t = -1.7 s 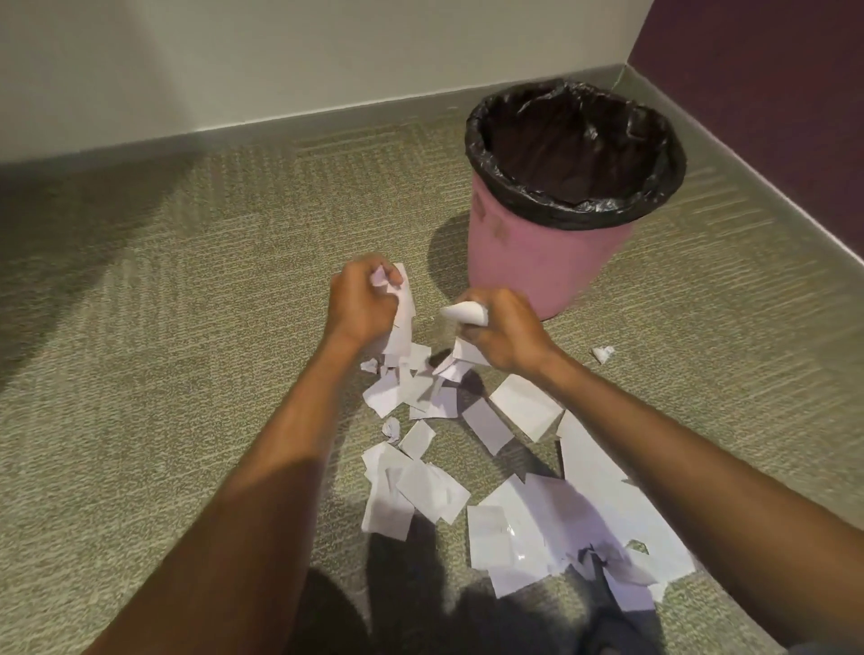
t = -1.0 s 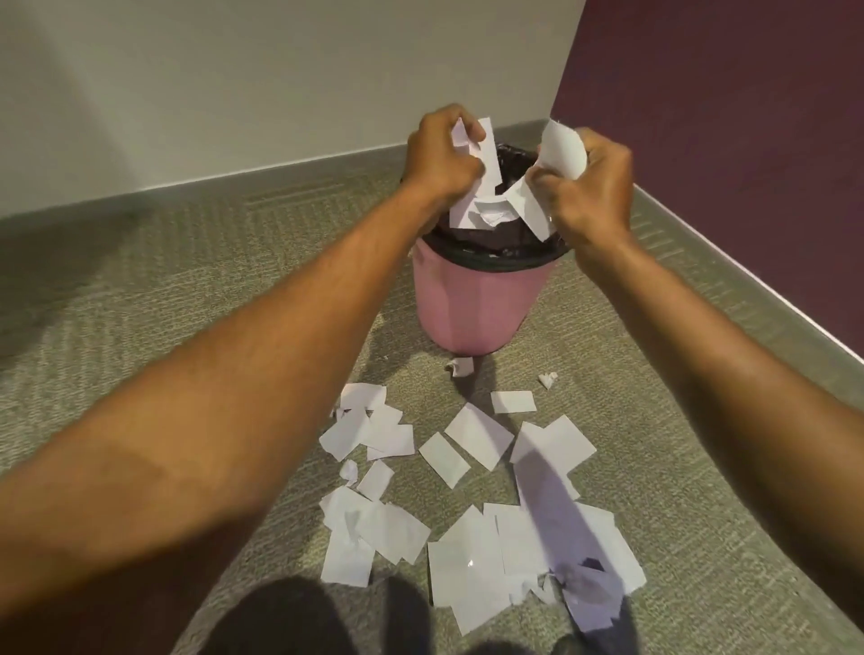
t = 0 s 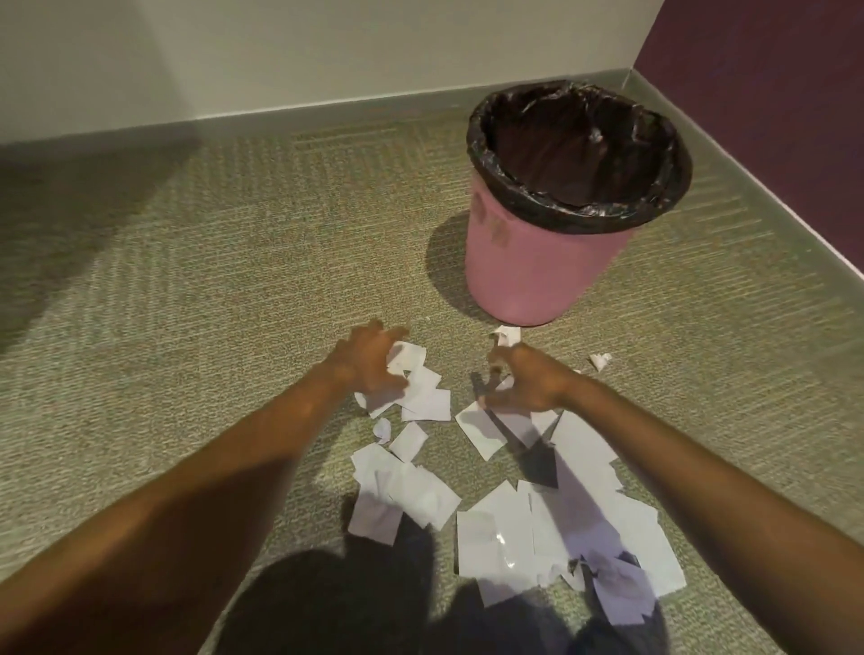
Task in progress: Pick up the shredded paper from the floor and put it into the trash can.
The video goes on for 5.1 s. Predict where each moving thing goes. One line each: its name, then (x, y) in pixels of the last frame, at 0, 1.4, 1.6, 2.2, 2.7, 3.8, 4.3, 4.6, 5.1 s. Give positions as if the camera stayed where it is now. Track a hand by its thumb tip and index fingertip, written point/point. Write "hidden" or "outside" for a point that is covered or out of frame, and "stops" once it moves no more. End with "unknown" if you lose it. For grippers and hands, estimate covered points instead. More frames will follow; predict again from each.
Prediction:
bunch of small white paper scraps: (412, 385) (422, 360) (423, 359) (476, 377) (629, 37) hidden hidden hidden hidden
pair of white paper slips: (502, 424) (500, 409) (500, 410) (514, 420) (673, 128) hidden hidden hidden hidden
small crumpled paper wad: (506, 335) (506, 335) (506, 335) (506, 335) (506, 335) (522, 334) (507, 362) hidden hidden
left hand: (404, 388)/(403, 333) (413, 377)/(405, 342) (412, 376)/(404, 351) (471, 379)/(478, 371) (622, 62)/(596, 67) (541, 340)/(527, 333) (522, 360)/(518, 345) (490, 367)/(503, 360) (376, 357)/(371, 353)
right hand: (485, 404)/(494, 364) (521, 429)/(502, 416) (528, 429)/(506, 416) (529, 416)/(515, 404) (674, 144)/(681, 107) (603, 361)/(610, 339) (554, 399)/(564, 366) (561, 407)/(560, 380) (569, 410)/(562, 389)

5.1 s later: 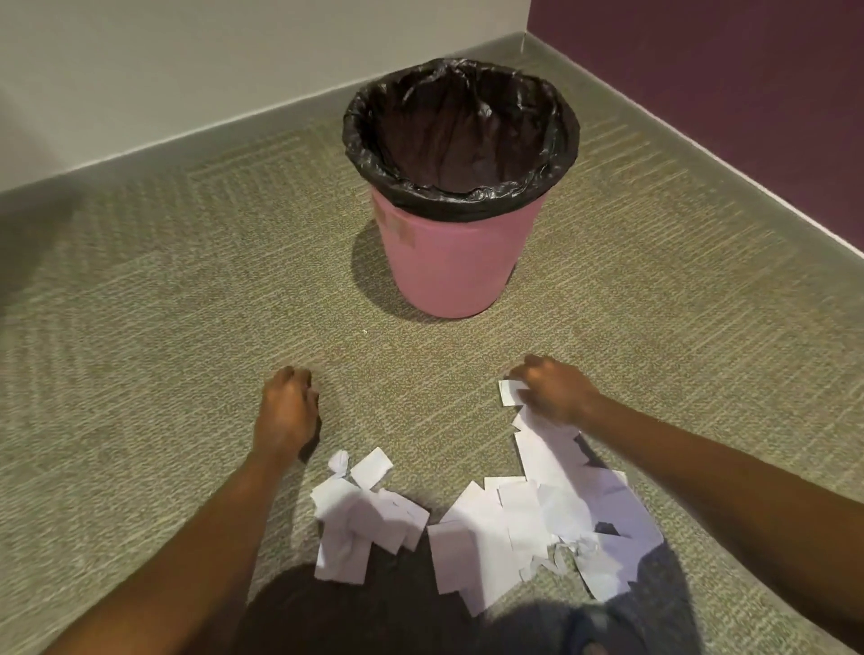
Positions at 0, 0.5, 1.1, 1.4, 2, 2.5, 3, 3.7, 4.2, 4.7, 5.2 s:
small crumpled paper wad: hidden hidden (391, 450) (405, 450) (420, 458) (435, 201) (444, 100) hidden hidden hidden hidden
stack of white paper squares: (540, 419) (544, 433) (535, 440) (539, 453) (524, 450) (538, 283) (531, 51) hidden hidden hidden hidden
bunch of overlapping white paper pieces: (362, 524) (362, 524) (362, 524) (362, 524) (362, 524) (362, 524) (362, 524) (362, 524) (362, 524) (362, 524) (370, 541)
left hand: (311, 386)/(307, 383) (351, 460)/(352, 430) (413, 467)/(393, 420) (396, 482)/(408, 447) (396, 456)/(424, 448) (443, 206)/(442, 174) (451, 97)/(450, 77) (334, 185)/(345, 190) (330, 417)/(316, 403) (312, 459)/(316, 459) (374, 483)/(389, 481)
right hand: (519, 394)/(509, 373) (526, 453)/(510, 411) (540, 417)/(529, 423) (517, 431)/(523, 427) (540, 437)/(545, 432) (563, 273)/(564, 260) (552, 61)/(553, 55) (521, 98)/(510, 106) (473, 385)/(466, 371) (490, 422)/(470, 407) (520, 427)/(524, 416)

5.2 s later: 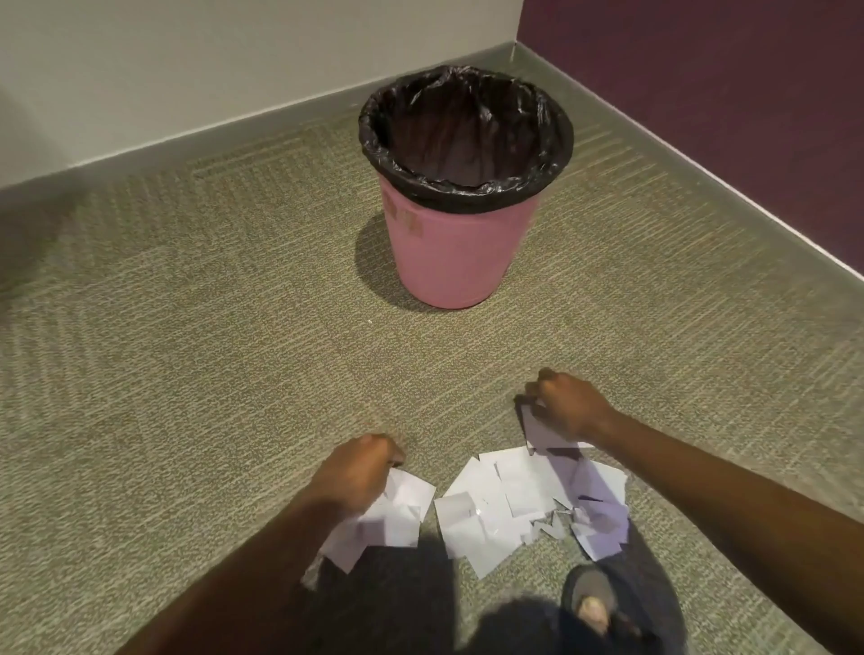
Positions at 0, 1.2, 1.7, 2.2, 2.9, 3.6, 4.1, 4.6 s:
bunch of overlapping white paper pieces: (385, 513) (402, 502) (452, 257) (476, 60) hidden hidden hidden hidden
bunch of flat white paper pieces: (551, 432) (522, 461) (552, 300) (533, 82) hidden hidden hidden hidden
bunch of large white paper pieces: (483, 516) (483, 516) (483, 516) (483, 516) (483, 516) (514, 510) (510, 508) (520, 490)
bunch of torn white paper pieces: (598, 505) (598, 505) (598, 505) (598, 505) (598, 505) (594, 510) (574, 499) (569, 485)
left hand: (390, 458)/(403, 457) (405, 499)/(405, 479) (445, 263)/(447, 240) (477, 70)/(461, 48) (467, 243)/(440, 284) (501, 536)/(538, 458) (505, 510)/(523, 486) (512, 485)/(515, 486)
right hand: (524, 406)/(527, 396) (538, 454)/(531, 449) (569, 286)/(574, 275) (543, 94)/(561, 75) (573, 267)/(568, 267) (598, 532)/(576, 462) (590, 534)/(555, 477) (576, 481)/(565, 480)

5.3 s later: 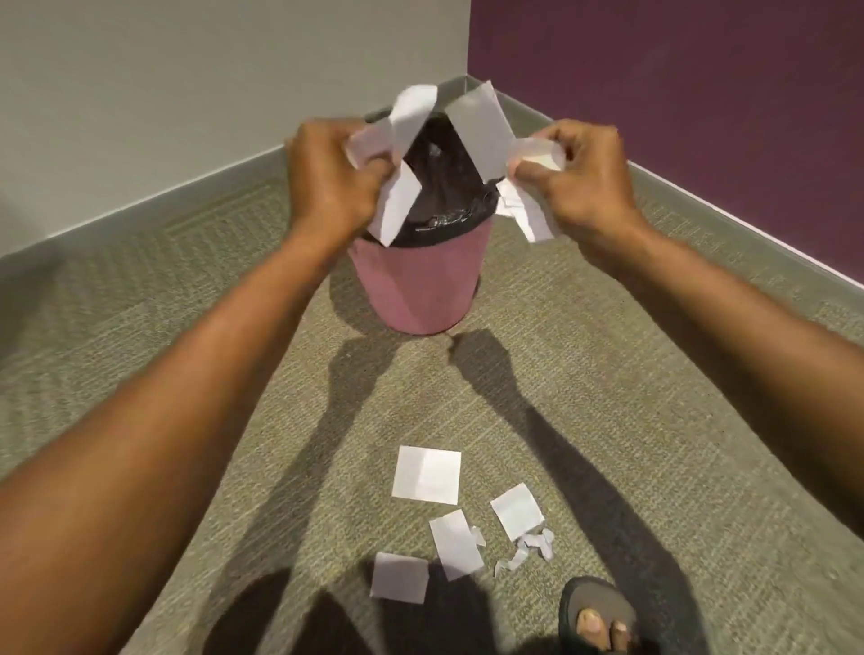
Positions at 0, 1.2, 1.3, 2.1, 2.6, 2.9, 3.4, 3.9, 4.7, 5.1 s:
bunch of white paper squares: (427, 475) (427, 475) (427, 475) (441, 474) (458, 509) (460, 511) (470, 502) (424, 243) hidden hidden
bunch of small white paper shreds: (521, 521) (506, 519) (507, 517) (479, 538) (476, 535) (475, 549) (488, 543) (492, 223) hidden hidden
left hand: (394, 156)/(382, 133) (463, 563)/(445, 460) (476, 571)/(454, 460) (439, 525)/(460, 448) (444, 527)/(452, 499) (465, 554)/(458, 511) (441, 520)/(450, 513) (418, 278)/(415, 277) (327, 184)/(319, 209) (415, 599)/(423, 536)
right hand: (506, 167)/(511, 152) (508, 566)/(498, 472) (504, 586)/(501, 481) (509, 544)/(482, 517) (468, 563)/(469, 515) (470, 558)/(467, 530) (492, 530)/(489, 521) (473, 231)/(477, 211) (425, 161)/(421, 162) (421, 248)/(414, 247)

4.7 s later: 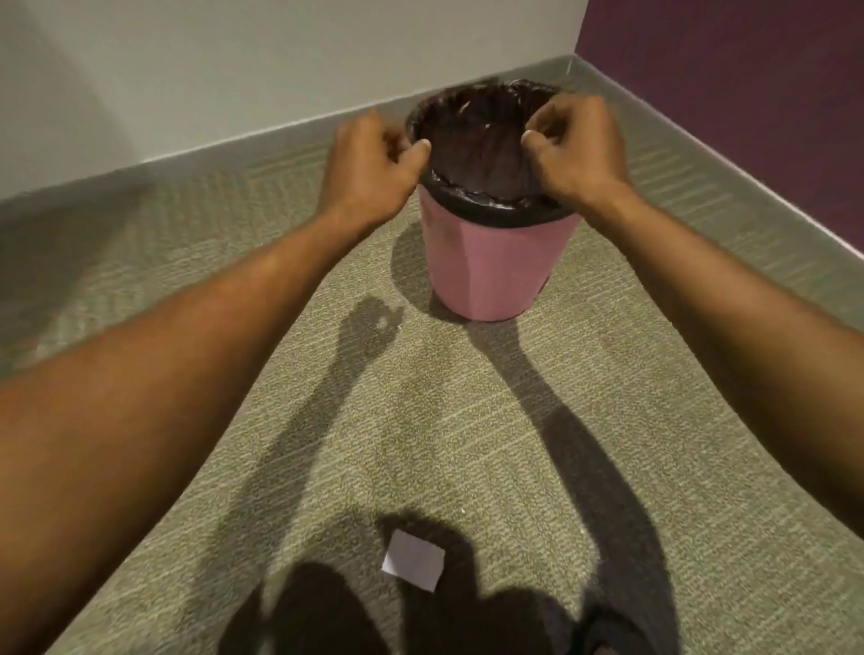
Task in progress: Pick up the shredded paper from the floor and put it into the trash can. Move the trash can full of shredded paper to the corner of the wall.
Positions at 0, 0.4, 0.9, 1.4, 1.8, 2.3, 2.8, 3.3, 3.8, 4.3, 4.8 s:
pink trash can with black liner: (495, 200) (495, 200) (495, 200) (495, 200) (495, 200) (495, 200) (495, 200) (495, 200) (505, 172) outside hidden
small white paper square: (413, 560) (414, 573) (406, 586) (417, 584) (491, 189) hidden hidden hidden hidden hidden hidden
left hand: (422, 143)/(408, 169) (426, 590)/(445, 529) (401, 558)/(426, 548) (423, 552)/(438, 551) (469, 161)/(475, 162) (513, 161)/(487, 161) (490, 206)/(480, 182) (408, 131)/(416, 145) (401, 130)/(407, 128) outside unknown
right hand: (530, 134)/(525, 135) (507, 229)/(499, 227) (522, 242)/(511, 236) (545, 258)/(533, 248) (551, 215)/(546, 197) (525, 187)/(540, 189) (534, 187)/(541, 192) (609, 144)/(602, 175) (621, 144)/(625, 155) outside unknown

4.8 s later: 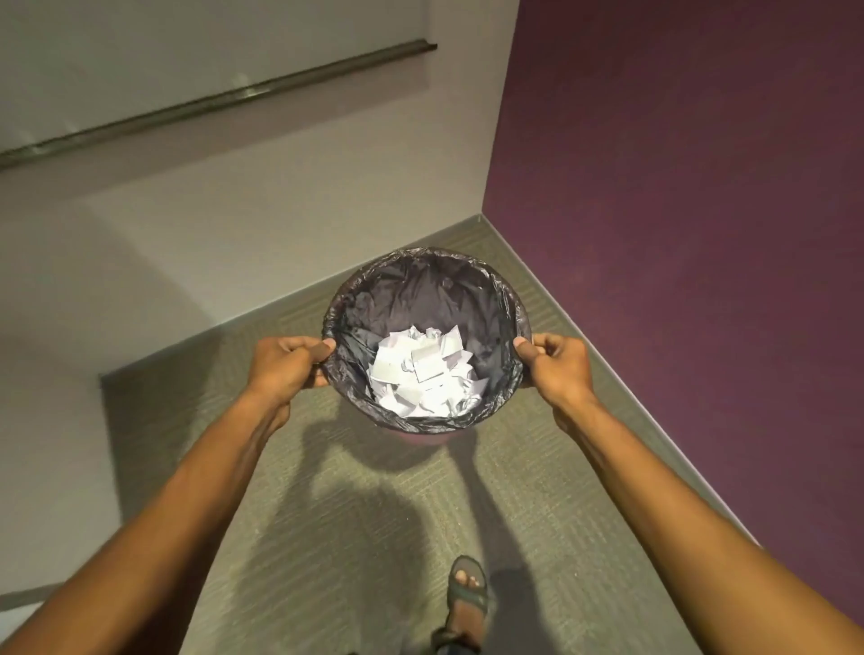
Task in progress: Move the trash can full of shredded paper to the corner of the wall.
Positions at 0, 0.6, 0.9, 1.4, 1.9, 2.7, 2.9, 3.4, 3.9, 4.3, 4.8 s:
pink trash can with black liner: (427, 347) (456, 301) (447, 274) (451, 196) (481, 163) (491, 177) (484, 190) (474, 231) (469, 242) (468, 242) (468, 228)
left hand: (332, 342)/(335, 348) (360, 297)/(360, 305) (364, 256)/(361, 274) (373, 180)/(374, 183) (417, 146)/(414, 153) (438, 168)/(435, 172) (436, 183)/(435, 179) (434, 229)/(433, 224) (432, 245)/(429, 248) (432, 245)/(430, 248) (454, 236)/(451, 223)
right hand: (518, 340)/(519, 356) (553, 297)/(555, 316) (535, 268)/(536, 286) (528, 203)/(529, 213) (548, 167)/(549, 177) (539, 185)/(539, 193) (526, 201)/(528, 211) (510, 243)/(516, 250) (505, 249)/(511, 255) (502, 249)/(508, 254) (482, 236)/(493, 229)

